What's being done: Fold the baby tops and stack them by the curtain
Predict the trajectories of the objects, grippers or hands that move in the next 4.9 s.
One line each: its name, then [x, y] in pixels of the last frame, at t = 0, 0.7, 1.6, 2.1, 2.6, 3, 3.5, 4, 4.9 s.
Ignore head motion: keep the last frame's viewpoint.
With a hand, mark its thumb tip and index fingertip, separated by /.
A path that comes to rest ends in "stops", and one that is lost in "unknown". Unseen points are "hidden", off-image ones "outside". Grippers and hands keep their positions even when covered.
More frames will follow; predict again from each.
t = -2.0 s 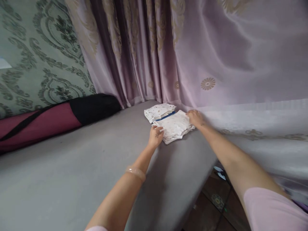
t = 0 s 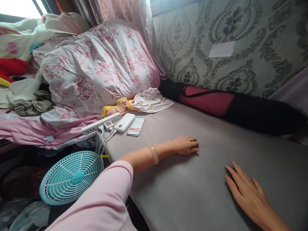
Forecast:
white lion-print baby top: [151, 101] [151, 101] [153, 102] [162, 102] [197, 129] [211, 150] [220, 160] [235, 179] [218, 162]
left hand: [199, 152]/[198, 148] [145, 106]/[147, 107] [145, 104]/[142, 103] [163, 94]/[161, 97] [207, 124]/[202, 125] [235, 160]/[230, 160] [221, 160]/[223, 158] [231, 170]/[229, 167] [209, 150]/[210, 153]
right hand: [229, 180]/[225, 168] [218, 180]/[218, 165] [217, 178]/[218, 165] [218, 177]/[218, 164] [219, 178]/[218, 164] [237, 178]/[238, 161] [261, 179]/[254, 172] [278, 196]/[269, 196] [236, 180]/[230, 173]

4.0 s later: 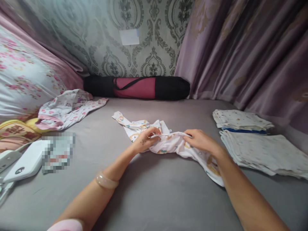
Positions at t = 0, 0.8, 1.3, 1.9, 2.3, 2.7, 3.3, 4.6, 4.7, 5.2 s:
white lion-print baby top: [167, 141] [156, 136] [154, 136] [155, 136] [155, 139] [168, 139] [169, 131] [161, 109] [155, 109] [166, 112]
left hand: [161, 138]/[160, 136] [142, 132]/[145, 134] [66, 155]/[59, 153] [75, 149]/[65, 148] [141, 132]/[142, 127] [165, 132]/[172, 129] [158, 124]/[160, 123] [124, 58]/[126, 62] [102, 22]/[110, 41] [123, 49]/[122, 58]
right hand: [185, 137]/[183, 139] [168, 141]/[166, 138] [168, 141]/[165, 137] [167, 140]/[164, 138] [170, 136]/[165, 134] [177, 131]/[172, 129] [179, 123]/[177, 121] [206, 75]/[202, 77] [211, 70]/[207, 74] [200, 72]/[193, 79]

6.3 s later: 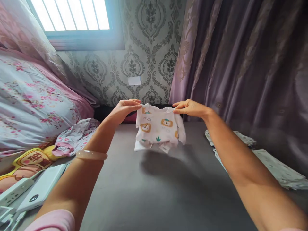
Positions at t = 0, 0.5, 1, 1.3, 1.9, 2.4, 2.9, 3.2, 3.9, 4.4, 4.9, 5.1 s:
white lion-print baby top: [158, 126] [156, 124] [157, 126] [155, 133] [156, 191] [154, 187] [154, 171] [154, 164] [153, 160] stops
left hand: [141, 106]/[142, 107] [141, 105]/[139, 107] [138, 107]/[138, 105] [128, 112]/[129, 107] [129, 139]/[129, 140] [139, 147]/[139, 149] [141, 140]/[140, 141] [141, 136]/[141, 137] [130, 138]/[127, 138] [143, 170]/[146, 168] [152, 160]/[152, 163] [159, 144]/[159, 147]
right hand: [173, 114]/[171, 115] [169, 105]/[169, 107] [174, 106]/[174, 106] [179, 115]/[178, 109] [177, 142]/[175, 144] [166, 149]/[165, 150] [164, 141]/[164, 142] [163, 137]/[164, 139] [177, 132]/[177, 139] [193, 161]/[192, 156] [206, 157]/[197, 155] [202, 150]/[198, 149]

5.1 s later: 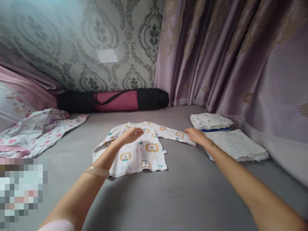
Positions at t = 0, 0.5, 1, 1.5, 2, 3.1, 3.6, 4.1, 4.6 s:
left hand: [143, 133]/[144, 136] [153, 122]/[153, 123] [153, 121]/[154, 123] [156, 122]/[154, 122] [162, 138]/[159, 131] [155, 180]/[157, 163] [146, 172]/[147, 160] [139, 170]/[147, 168] [148, 170]/[154, 168]
right hand: [188, 133]/[184, 133] [187, 131]/[187, 131] [188, 126]/[187, 124] [185, 125]/[183, 124] [170, 129]/[170, 125] [141, 129]/[144, 124] [162, 142]/[165, 148] [165, 156]/[167, 157] [164, 137]/[162, 135]

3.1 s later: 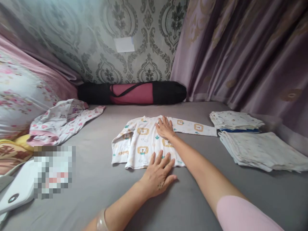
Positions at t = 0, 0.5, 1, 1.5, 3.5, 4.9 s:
left hand: [175, 179]/[176, 161] [165, 169]/[166, 157] [158, 166]/[165, 165] [168, 168]/[173, 166] unknown
right hand: [156, 124]/[159, 119] [180, 140]/[182, 146] [183, 155]/[185, 156] [182, 134]/[179, 132] [161, 143]/[158, 133] [146, 129]/[147, 122]

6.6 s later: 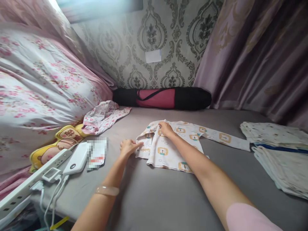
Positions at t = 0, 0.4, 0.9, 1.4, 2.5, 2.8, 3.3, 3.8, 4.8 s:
left hand: [143, 144]/[135, 145] [128, 125]/[131, 124] [120, 126]/[117, 127] [117, 121]/[117, 122] [148, 163]/[144, 157] [151, 164]/[148, 159] [150, 157]/[154, 154] [142, 161]/[146, 160] [150, 131]/[153, 132]
right hand: [162, 128]/[158, 126] [157, 126]/[158, 122] [155, 126]/[155, 123] [151, 126]/[153, 121] [180, 141]/[175, 137] [214, 163]/[210, 161] [209, 179]/[205, 171] [216, 176]/[209, 179] [143, 160]/[145, 159]

